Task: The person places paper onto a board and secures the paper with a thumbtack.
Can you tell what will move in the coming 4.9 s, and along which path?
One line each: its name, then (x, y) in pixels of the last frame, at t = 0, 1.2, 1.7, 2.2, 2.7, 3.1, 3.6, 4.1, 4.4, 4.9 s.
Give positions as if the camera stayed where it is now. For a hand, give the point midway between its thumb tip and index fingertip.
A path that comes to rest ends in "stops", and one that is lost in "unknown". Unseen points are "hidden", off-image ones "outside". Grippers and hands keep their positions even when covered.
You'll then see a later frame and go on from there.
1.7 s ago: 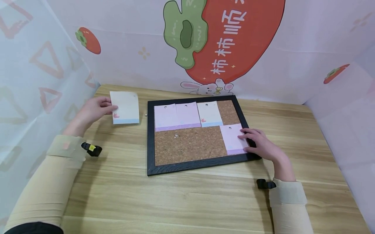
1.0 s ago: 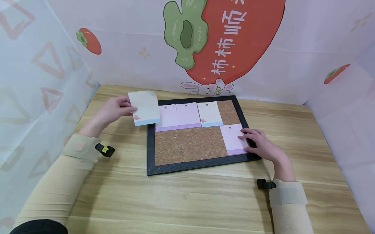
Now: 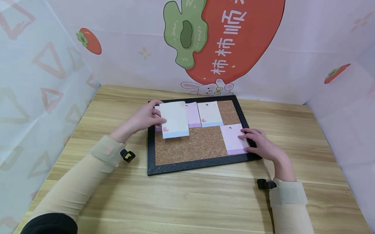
white note paper with blue strip: (174, 120) (198, 132) (205, 134) (209, 138) (210, 140) stops
left hand: (162, 111) (189, 124) (196, 128) (200, 130) (201, 131) stops

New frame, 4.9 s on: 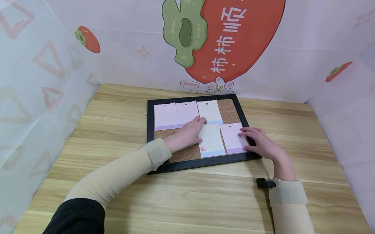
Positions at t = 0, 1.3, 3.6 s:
left hand: (202, 132) (200, 136) (145, 111)
right hand: (240, 141) (215, 148) unknown

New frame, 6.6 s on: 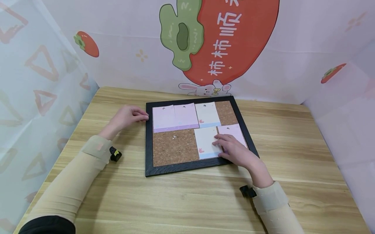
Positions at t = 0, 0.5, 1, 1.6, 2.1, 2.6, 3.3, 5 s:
small metal thumbtack: (148, 118) (153, 117) (159, 119) (167, 122) (175, 124) (184, 125) (194, 128) (207, 131)
left hand: (144, 117) (149, 118) (154, 118) (164, 121) (171, 123) (180, 124) (192, 129) (205, 130)

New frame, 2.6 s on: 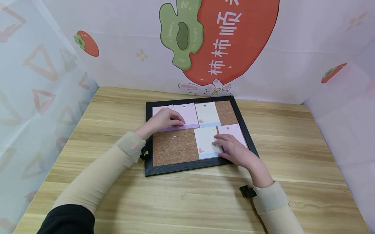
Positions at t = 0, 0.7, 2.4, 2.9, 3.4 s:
small metal thumbtack: (184, 124) (194, 128) (207, 130) stops
left hand: (180, 124) (191, 128) (205, 130) stops

